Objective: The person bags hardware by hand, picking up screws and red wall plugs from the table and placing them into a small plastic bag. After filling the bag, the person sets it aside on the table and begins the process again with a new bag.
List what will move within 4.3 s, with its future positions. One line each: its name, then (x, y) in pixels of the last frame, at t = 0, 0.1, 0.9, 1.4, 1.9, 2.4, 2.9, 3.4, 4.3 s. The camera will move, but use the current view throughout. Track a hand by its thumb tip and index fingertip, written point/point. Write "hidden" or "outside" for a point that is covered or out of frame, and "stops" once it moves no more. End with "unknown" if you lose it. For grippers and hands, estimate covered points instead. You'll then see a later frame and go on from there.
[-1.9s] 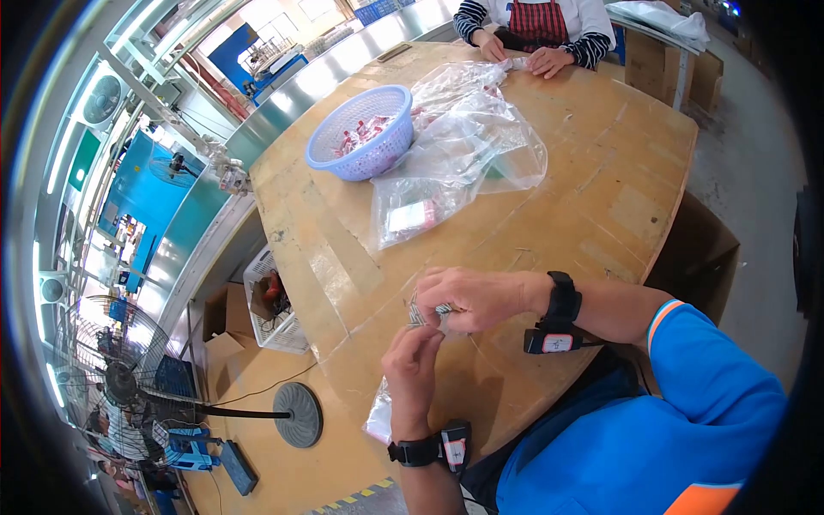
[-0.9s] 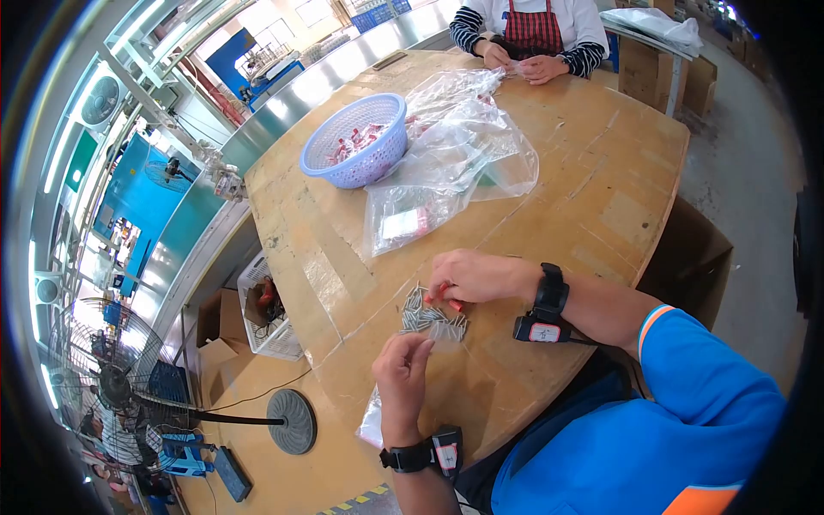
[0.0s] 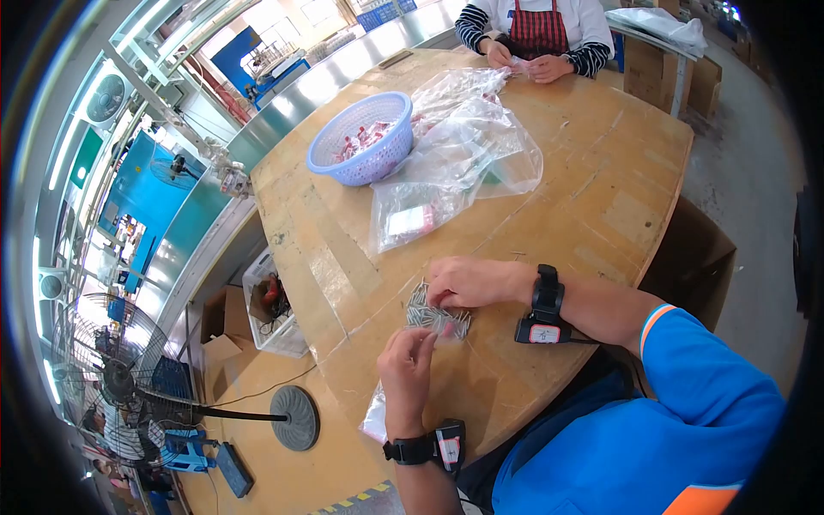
small clear zip bag: (445, 330) (446, 330) (444, 329) (440, 335) (435, 335) (429, 321) (416, 321) (431, 327) (427, 320)
red wall plug: hidden hidden hidden (414, 318) (420, 325) (433, 326) (420, 322) hidden hidden
red wall plug: hidden hidden hidden hidden hidden (466, 340) (448, 334) (417, 319) (415, 322)
left hand: (432, 336)/(426, 335) (432, 336)/(426, 334) (431, 334)/(425, 332) (425, 331)/(420, 332) (423, 330)/(419, 333) (411, 329)/(407, 333) (399, 329)/(395, 334) (418, 330)/(414, 331) (412, 331)/(409, 332)
right hand: (445, 304)/(435, 303) (444, 305)/(436, 302) (429, 320)/(428, 319) (420, 313)/(400, 288) (421, 312)/(398, 290) (432, 319)/(428, 311) (473, 341)/(463, 338) (423, 313)/(396, 295) (433, 294)/(415, 299)

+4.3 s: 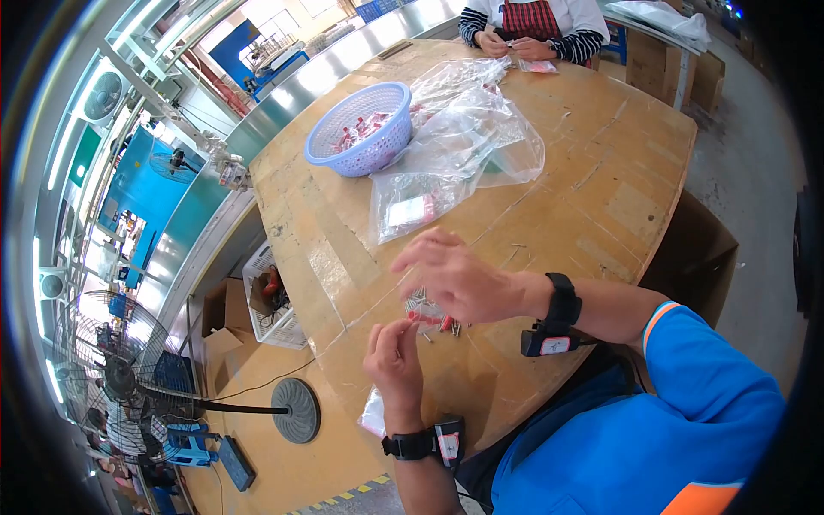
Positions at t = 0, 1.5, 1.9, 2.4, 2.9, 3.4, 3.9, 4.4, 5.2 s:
small clear zip bag: (425, 313) (413, 315) (412, 315) (404, 316) (397, 320) (398, 319) (401, 319) (402, 318) (416, 325)
left hand: (410, 325)/(407, 326) (398, 324)/(394, 328) (397, 322)/(393, 328) (386, 326)/(385, 329) (380, 327)/(377, 331) (382, 326)/(380, 330) (385, 326)/(384, 328) (388, 326)/(385, 329) (407, 326)/(404, 324)
right hand: (431, 287)/(413, 293) (434, 280)/(432, 275) (436, 275)/(438, 271) (444, 276)/(447, 274) (434, 277)/(440, 271) (435, 287)/(436, 281) (448, 297)/(448, 295) (450, 294)/(447, 287) (404, 317)/(404, 313)

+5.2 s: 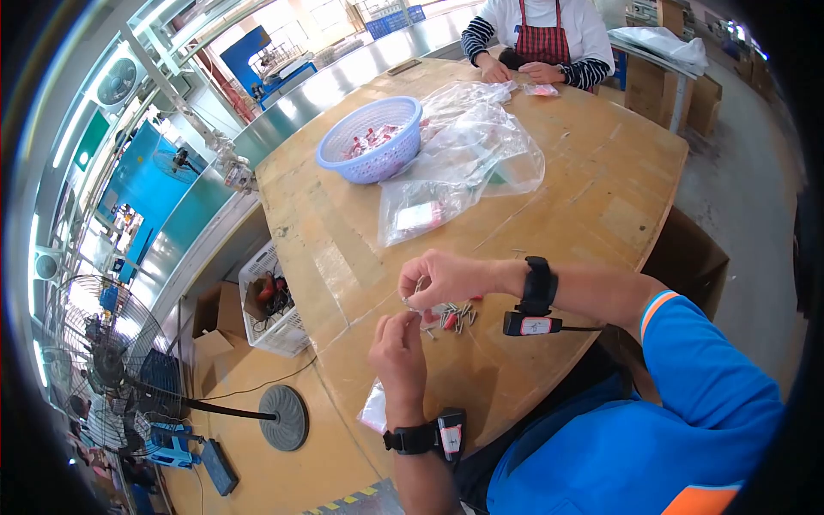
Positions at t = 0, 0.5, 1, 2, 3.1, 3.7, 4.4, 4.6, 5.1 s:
few silver screws: (418, 286) (412, 306) (418, 308) hidden hidden hidden hidden hidden hidden

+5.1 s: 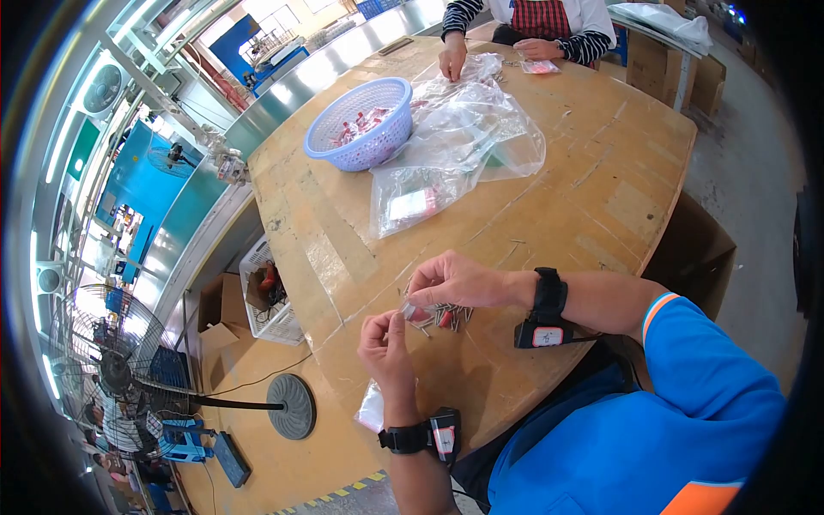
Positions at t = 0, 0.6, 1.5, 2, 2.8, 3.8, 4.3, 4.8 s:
left hand: (397, 313)/(399, 314) (400, 314)/(402, 318) (401, 311)/(407, 311) (425, 312)/(419, 308) (419, 311)/(411, 306) (409, 312)/(412, 312) (389, 317)/(389, 318) (356, 328)/(359, 327)
right hand: (414, 302)/(413, 302) (413, 299)/(416, 303) (414, 300)/(414, 305) (411, 286)/(410, 291) (411, 283)/(409, 289) (416, 307)/(419, 305) (413, 298)/(420, 302) (376, 268)/(382, 274)

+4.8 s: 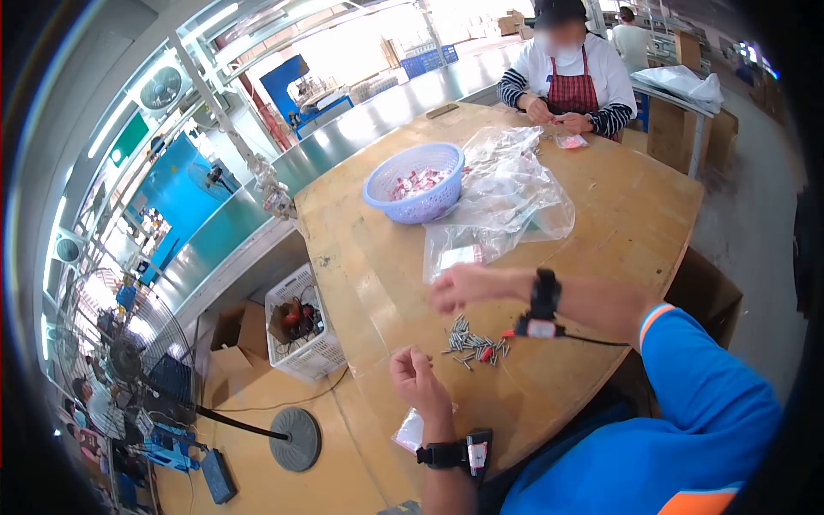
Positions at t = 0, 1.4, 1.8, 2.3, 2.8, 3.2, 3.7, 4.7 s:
pack of small clear bags: (411, 431) (434, 377) (437, 364) (435, 370) (436, 372) (438, 367) (439, 364) (447, 370)
left hand: (414, 350)/(417, 350) (426, 367)/(440, 362) (416, 367)/(423, 354) (435, 372)/(415, 357) (441, 372)/(421, 354) (434, 368)/(436, 363) (430, 369)/(430, 360) (446, 371)/(444, 363)
right hand: (436, 302)/(438, 309) (457, 352)/(455, 340) (460, 345)/(461, 343) (462, 357)/(445, 354) (462, 366)/(451, 361) (465, 364)/(456, 359) (461, 345)/(461, 342) (464, 359)/(457, 357)

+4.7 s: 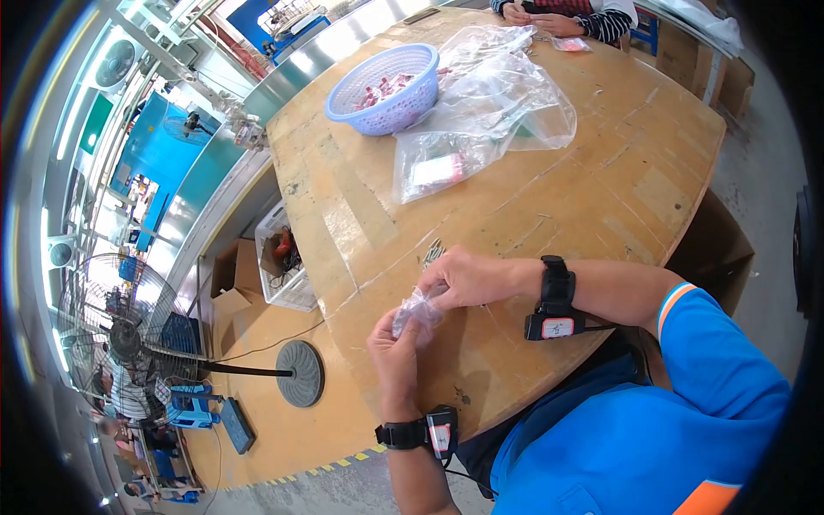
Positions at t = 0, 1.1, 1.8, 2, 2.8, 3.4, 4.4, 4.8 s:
small clear zip bag: hidden (420, 280) (417, 302) (414, 300) (424, 296) stops
left hand: (415, 316)/(414, 306) (356, 326)/(336, 307) (387, 292)/(379, 274) (379, 300)/(366, 279) (408, 287)/(412, 292) (406, 288)/(412, 290) (402, 293)/(409, 312) (412, 290)/(413, 293)
right hand: (435, 304)/(427, 299) (419, 284)/(425, 290) (421, 294)/(398, 293) (420, 289)/(392, 265) (419, 290)/(388, 257) (418, 288)/(418, 284) (417, 286)/(420, 291) (418, 278)/(417, 279)

